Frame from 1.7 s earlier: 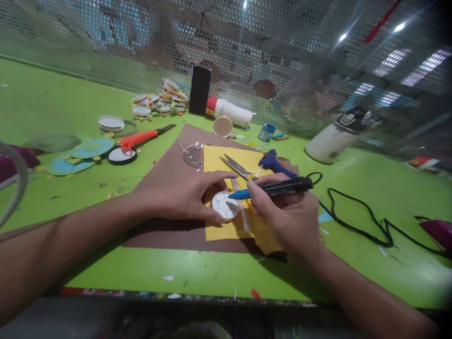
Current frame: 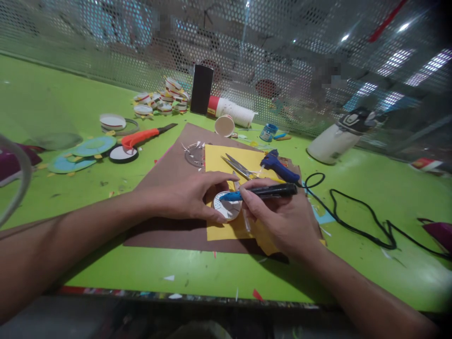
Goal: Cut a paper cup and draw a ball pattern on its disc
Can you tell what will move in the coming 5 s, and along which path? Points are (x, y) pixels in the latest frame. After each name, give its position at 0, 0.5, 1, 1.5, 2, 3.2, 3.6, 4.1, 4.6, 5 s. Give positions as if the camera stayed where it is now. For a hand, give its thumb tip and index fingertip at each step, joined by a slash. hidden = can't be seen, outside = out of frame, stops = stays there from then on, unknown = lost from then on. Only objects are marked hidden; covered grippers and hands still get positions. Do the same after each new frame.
blue and black marker: (259, 193) (258, 195) (273, 189) (263, 193) (261, 193) (268, 189) (264, 191) (262, 190) (266, 187) (273, 187)
right hand: (240, 191)/(240, 194) (238, 195)/(239, 195) (253, 181)/(254, 188) (244, 191)/(245, 191) (243, 191)/(242, 192) (248, 184)/(250, 189) (245, 187)/(247, 189) (242, 186)/(247, 194) (250, 178)/(252, 195) (255, 179)/(254, 184)

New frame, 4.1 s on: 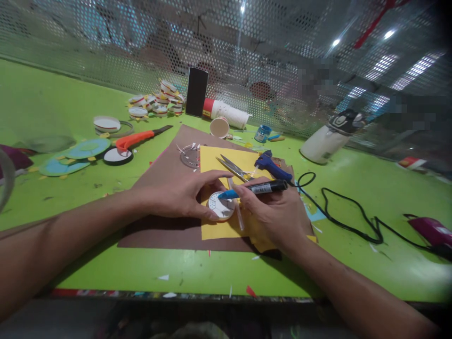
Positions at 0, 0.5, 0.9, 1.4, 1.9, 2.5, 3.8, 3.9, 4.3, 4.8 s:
blue and black marker: (254, 189) (258, 186) (264, 186) (258, 191) (254, 192) stops
right hand: (236, 186)/(240, 194) (243, 178)/(245, 194) (247, 178)/(247, 184) (239, 188)/(240, 190) (235, 190)/(237, 191) (234, 186)/(239, 195) (239, 187)/(242, 190) (238, 188)/(241, 190) (235, 189)/(239, 191) (234, 190)/(239, 195)

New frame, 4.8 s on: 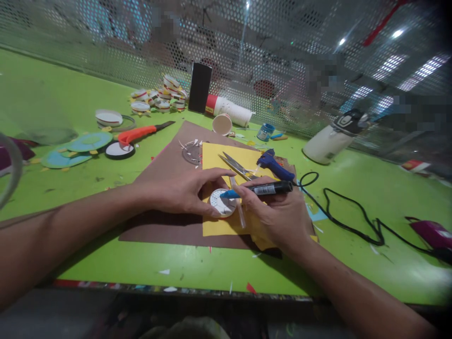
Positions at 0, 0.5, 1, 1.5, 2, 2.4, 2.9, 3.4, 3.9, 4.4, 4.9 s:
blue and black marker: (257, 190) (270, 184) (282, 181) (271, 175) (263, 171) (254, 175) (312, 138) (300, 142) (251, 172) (246, 183) (246, 183)
white paper cup disc: (223, 202) (223, 202) (223, 203) (221, 202) (220, 202) (220, 201) (217, 196) stops
left hand: (226, 216)/(236, 185) (226, 216)/(238, 180) (224, 216)/(238, 172) (224, 214)/(230, 172) (220, 215)/(231, 180) (214, 215)/(231, 182) (220, 208)/(228, 173) (218, 210)/(227, 175) (218, 212)/(229, 181) (215, 214)/(230, 180) (215, 215)/(233, 175)
right hand: (236, 187)/(241, 192) (249, 179)/(253, 188) (268, 173)/(261, 174) unknown

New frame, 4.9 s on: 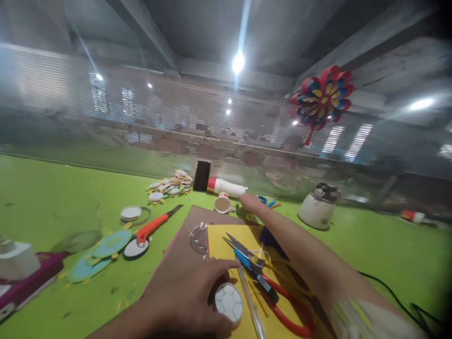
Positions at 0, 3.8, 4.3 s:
left hand: (230, 330)/(241, 267) (223, 314)/(231, 272) (232, 321)/(235, 280)

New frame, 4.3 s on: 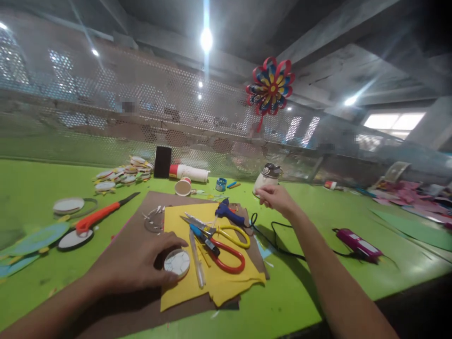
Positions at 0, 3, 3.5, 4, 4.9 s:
right hand: (257, 189)/(258, 196) (290, 145)/(289, 148) (212, 201)/(214, 215) (217, 212)/(219, 229) (229, 206)/(228, 210)

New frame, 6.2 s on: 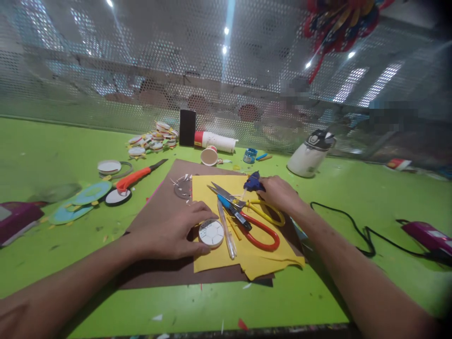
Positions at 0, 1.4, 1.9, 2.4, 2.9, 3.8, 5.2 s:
dark blue glue gun: (257, 186) (282, 165) (285, 167) (282, 169) (283, 169) (292, 173) (265, 193)
right hand: (260, 191)/(262, 189) (274, 172)/(276, 169) (275, 172)/(273, 176) (276, 174)/(272, 185) (281, 175)/(277, 188) (290, 179)/(282, 189) (267, 201)/(256, 187)

